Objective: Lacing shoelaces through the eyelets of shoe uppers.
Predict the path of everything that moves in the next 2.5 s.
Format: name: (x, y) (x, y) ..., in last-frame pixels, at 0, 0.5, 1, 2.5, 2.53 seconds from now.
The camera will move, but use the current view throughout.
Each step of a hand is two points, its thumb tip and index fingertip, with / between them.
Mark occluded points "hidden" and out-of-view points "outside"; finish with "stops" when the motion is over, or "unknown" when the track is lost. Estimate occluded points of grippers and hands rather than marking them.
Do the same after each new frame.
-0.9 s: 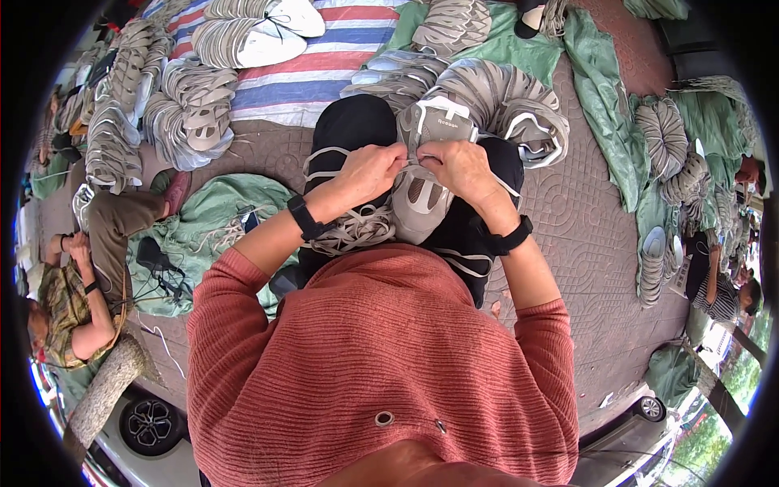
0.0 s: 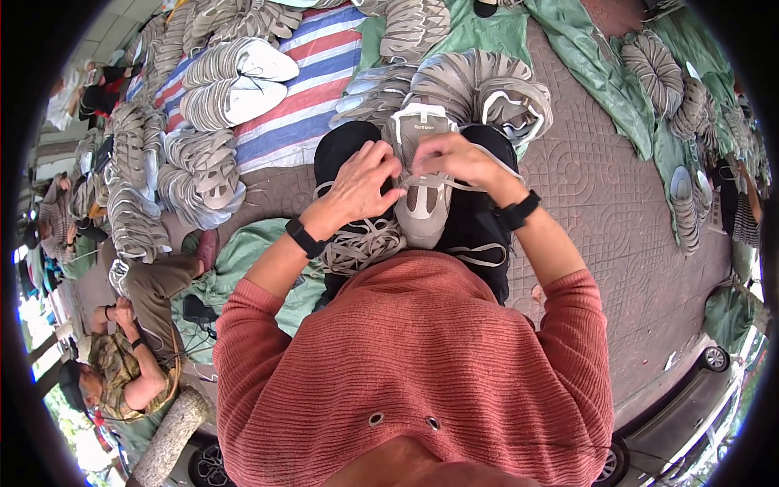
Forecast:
beige shoelace: (441, 181) (501, 169) (421, 171) (461, 170) (462, 170)
left hand: (402, 184)/(393, 174) (394, 161)/(392, 157) (399, 169)/(395, 161) (410, 158)/(415, 148) (414, 159)/(417, 148)
right hand: (423, 166)/(420, 164) (687, 177)/(686, 161) (446, 166)/(446, 151) (513, 129)/(509, 129) (510, 139)/(505, 139)

